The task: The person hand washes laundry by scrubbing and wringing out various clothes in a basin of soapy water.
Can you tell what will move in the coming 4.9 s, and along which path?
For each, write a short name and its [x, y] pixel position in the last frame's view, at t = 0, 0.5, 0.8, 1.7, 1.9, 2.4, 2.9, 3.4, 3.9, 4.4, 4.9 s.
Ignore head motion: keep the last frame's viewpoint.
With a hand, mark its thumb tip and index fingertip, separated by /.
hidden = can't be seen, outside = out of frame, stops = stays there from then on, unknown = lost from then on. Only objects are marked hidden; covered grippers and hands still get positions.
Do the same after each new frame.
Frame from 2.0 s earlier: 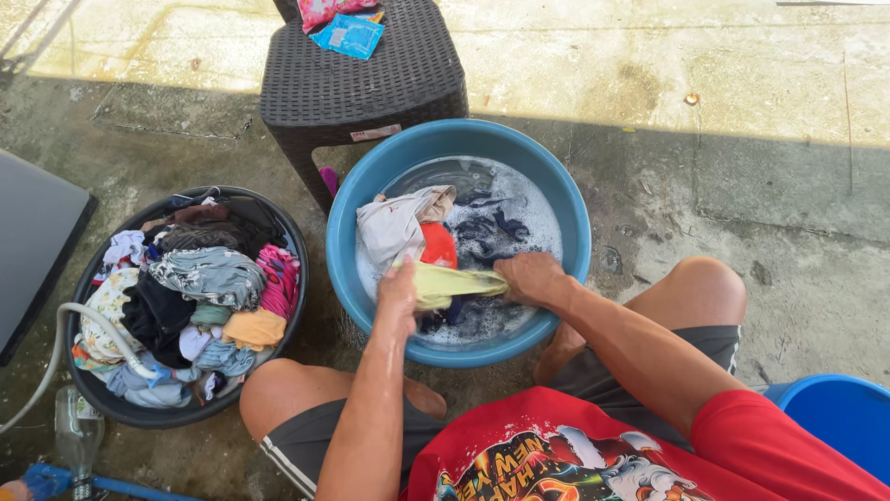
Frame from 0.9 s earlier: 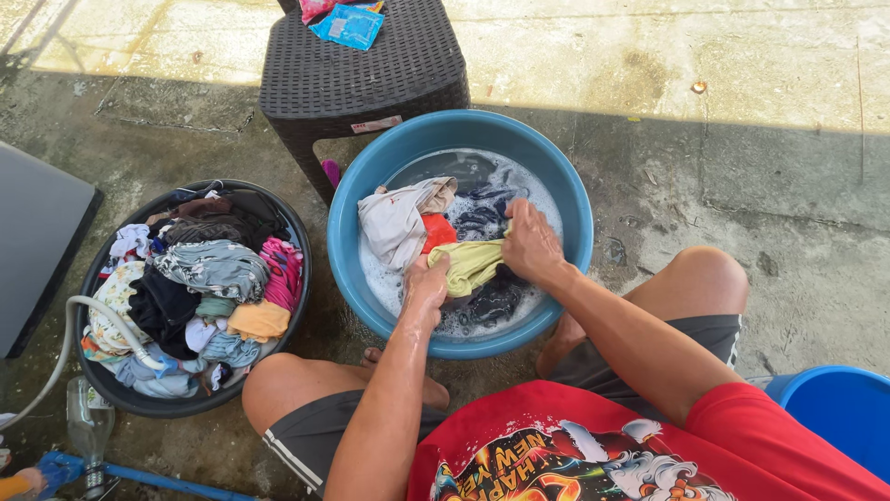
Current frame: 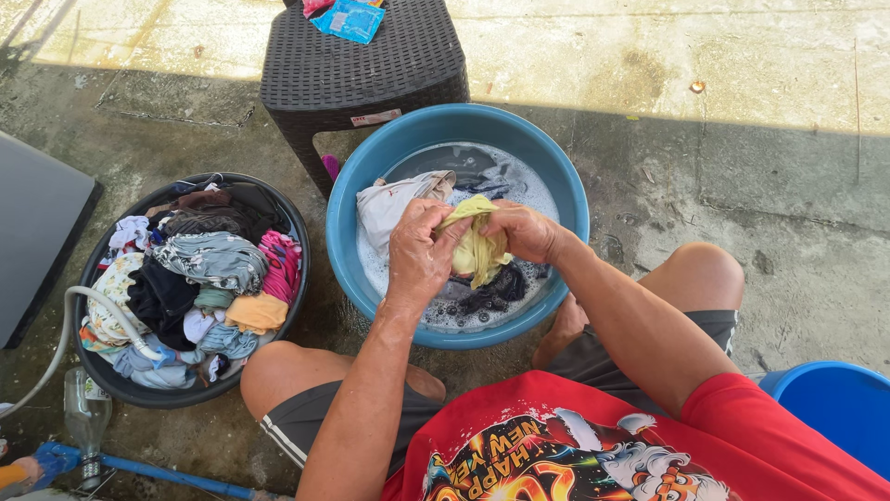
pale yellow garment: [476, 242] [427, 226] [464, 268] [453, 255] [463, 257] [467, 269] [479, 271] [465, 269] [448, 262] [461, 283] [444, 272]
left hand: [474, 224]/[468, 211] [352, 195]/[365, 195] [448, 275]/[433, 271] [465, 233]/[475, 236] [461, 233]/[466, 246] [453, 258]/[451, 262] [467, 238]/[475, 243] [454, 263]/[444, 268] [443, 251]/[446, 237] [446, 250]/[453, 254] [433, 241]/[454, 249]
right hand: [483, 227]/[463, 217] [503, 218]/[502, 236] [495, 271]/[507, 261] [444, 259]/[455, 264] [452, 268]/[453, 262] [479, 263]/[496, 260] [459, 234]/[472, 240] [471, 261]/[485, 263] [413, 305]/[435, 305] [446, 259]/[462, 264] [431, 277]/[431, 283]

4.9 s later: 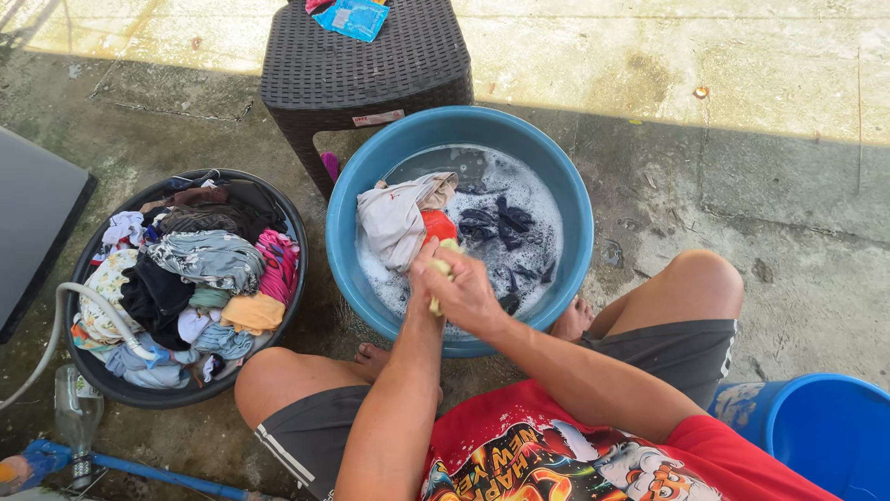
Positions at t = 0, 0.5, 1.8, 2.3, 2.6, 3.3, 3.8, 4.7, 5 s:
pale yellow garment: [442, 270] [459, 263] [444, 267] [453, 252] [436, 228] [477, 239] [453, 239] [410, 193] [338, 229]
left hand: [431, 238]/[452, 245] [462, 241]/[467, 250] [454, 254]/[445, 249] [473, 284]/[454, 246] [462, 233]/[452, 214] [457, 237]/[430, 223] [417, 239]/[403, 216] [348, 221]/[362, 204] [276, 244]/[300, 225]
right hand: [430, 275]/[429, 281] [425, 309]/[445, 312] [421, 301]/[439, 304] [441, 231]/[459, 250] [439, 216]/[453, 215] [476, 213]/[439, 224] [429, 234]/[409, 237] [351, 222]/[365, 233] [269, 235]/[294, 247]

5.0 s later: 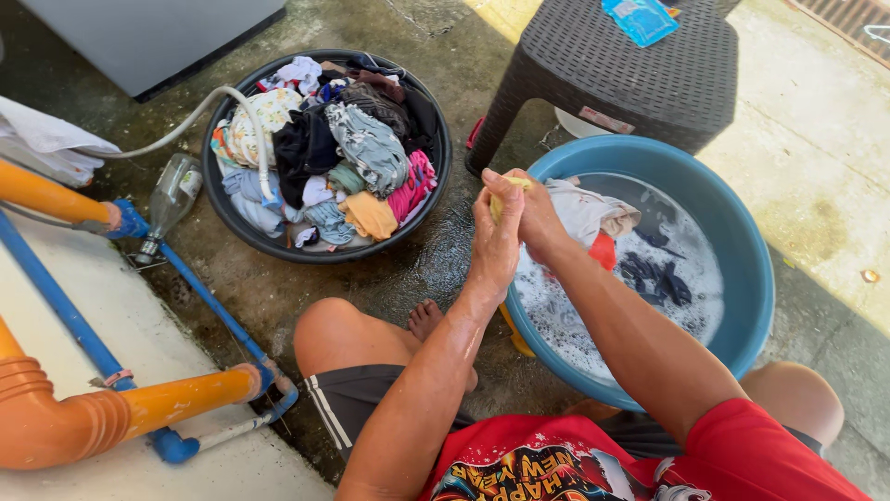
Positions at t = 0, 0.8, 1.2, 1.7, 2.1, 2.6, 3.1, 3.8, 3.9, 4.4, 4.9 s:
pale yellow garment: [505, 198] [344, 236] stops
navy blue underwear: hidden hidden hidden hidden hidden hidden [657, 299] [650, 287] [642, 300] [613, 324] [635, 309]
left hand: [515, 189]/[521, 182] [409, 187]/[407, 192] [505, 185]/[492, 191] [640, 268]/[619, 277] [595, 326]/[600, 287] [591, 348]/[570, 306] [604, 309]/[598, 295] [605, 234]/[604, 248] [606, 244]/[610, 250] [570, 335]/[561, 315] [621, 338]/[614, 320]
right hand: [492, 173]/[496, 196] [396, 198]/[396, 195] [473, 183]/[470, 185] [632, 257]/[623, 252] [621, 352]/[625, 326] [606, 373]/[613, 353] [756, 268]/[746, 284] [799, 272]/[777, 278] [745, 275]/[733, 284] [627, 348]/[633, 294] [663, 303]/[661, 302]

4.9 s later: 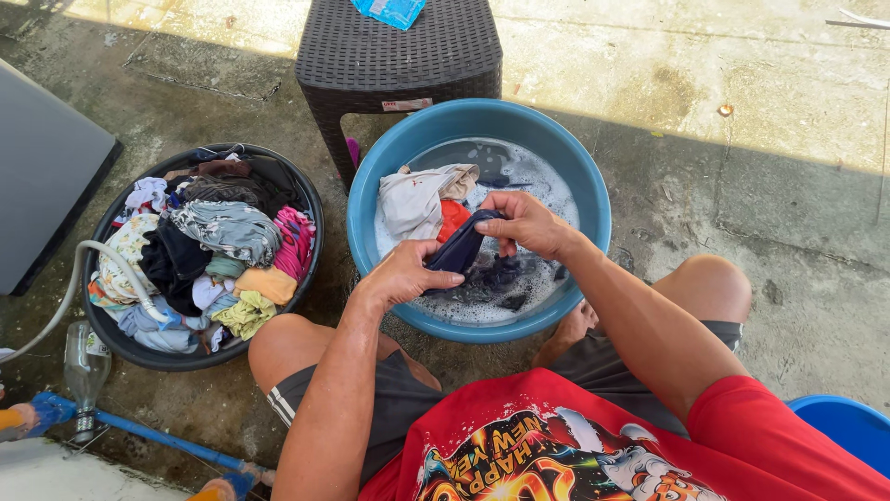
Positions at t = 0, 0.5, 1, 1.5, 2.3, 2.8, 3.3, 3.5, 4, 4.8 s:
navy blue underwear: [462, 246] [461, 237] [449, 260] [458, 252] [471, 247] [478, 265] [465, 249] [477, 245] [479, 270] [479, 259]
left hand: [460, 278]/[454, 264] [428, 240]/[421, 230] [421, 235]/[431, 227] [429, 213]/[437, 222] [422, 254]/[400, 268] [457, 276]/[442, 276] [458, 221]/[471, 230] [477, 229]/[491, 236] [469, 279]/[457, 267] [470, 229]/[480, 239]
right hand: [479, 229]/[482, 228] [485, 231]/[489, 215] [462, 244]/[462, 244] [492, 256]/[491, 251] [536, 223]/[530, 230] [502, 272]/[503, 266] [451, 248]/[446, 242] [469, 240]/[475, 251] [498, 270]/[519, 268] [482, 210]/[484, 214]

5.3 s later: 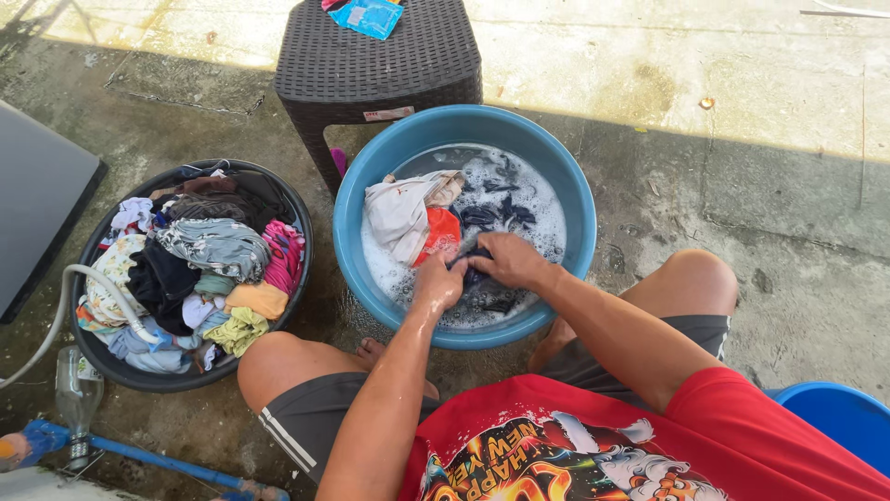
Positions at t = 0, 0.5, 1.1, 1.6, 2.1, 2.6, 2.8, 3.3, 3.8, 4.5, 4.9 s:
navy blue underwear: [473, 266] [447, 269] [465, 269] [461, 266] [463, 261] [470, 281] [467, 244] [457, 261] [466, 279] [461, 260] [467, 277]
left hand: [467, 261]/[455, 259] [452, 239]/[463, 238] [450, 236]/[463, 240] [440, 241]/[452, 251] [457, 240]/[472, 246] [451, 284]/[441, 288] [429, 245]/[444, 251] [461, 229]/[477, 234] [454, 268]/[444, 273] [458, 239]/[470, 244] [455, 266]/[449, 273]
right hand: [471, 255]/[486, 251] [427, 286]/[440, 290] [463, 245]/[473, 246] [455, 240]/[459, 249] [432, 293]/[442, 294] [482, 290]/[483, 268] [468, 229]/[464, 238] [440, 259]/[450, 266] [472, 273]/[478, 258] [432, 294]/[440, 293] [480, 269]/[484, 258]

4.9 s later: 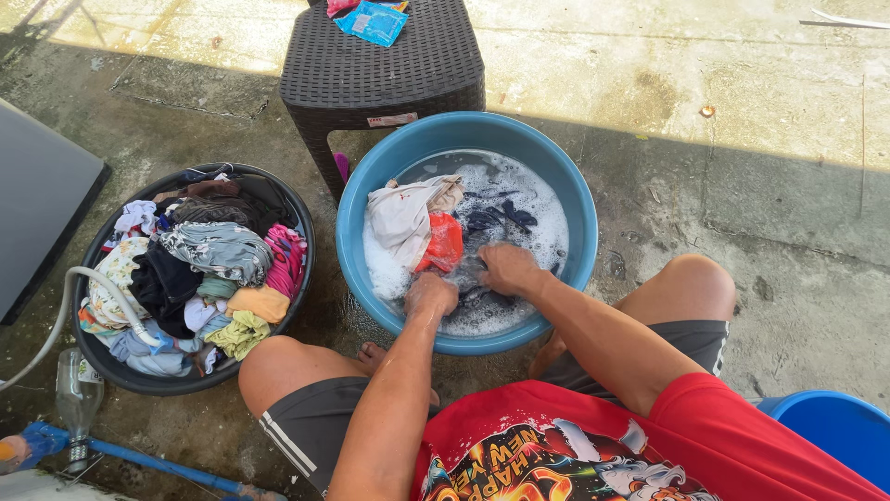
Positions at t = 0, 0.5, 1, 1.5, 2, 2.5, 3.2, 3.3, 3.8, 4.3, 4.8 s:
navy blue underwear: [469, 283] [470, 285] [464, 283] [446, 277] [474, 284] [450, 276] [466, 263] [471, 256] [480, 233] [496, 227] [479, 273]
left hand: [457, 271]/[451, 278] [465, 242]/[479, 250] [454, 272]/[456, 278] [441, 247]/[456, 247] [455, 254]/[464, 263] [433, 236]/[447, 243] [450, 226]/[458, 238] [464, 230]/[469, 240] [479, 253]/[467, 253] [398, 238]/[400, 243] [461, 306]/[439, 296]
right hand: [482, 274]/[486, 263] [459, 234]/[468, 249] [471, 266]/[485, 265] [424, 288]/[428, 289] [473, 245]/[487, 253] [440, 250]/[440, 260] [473, 254]/[474, 221] [482, 273]/[468, 236] [490, 197]/[492, 197] [546, 178]/[554, 160] [521, 297]/[514, 258]

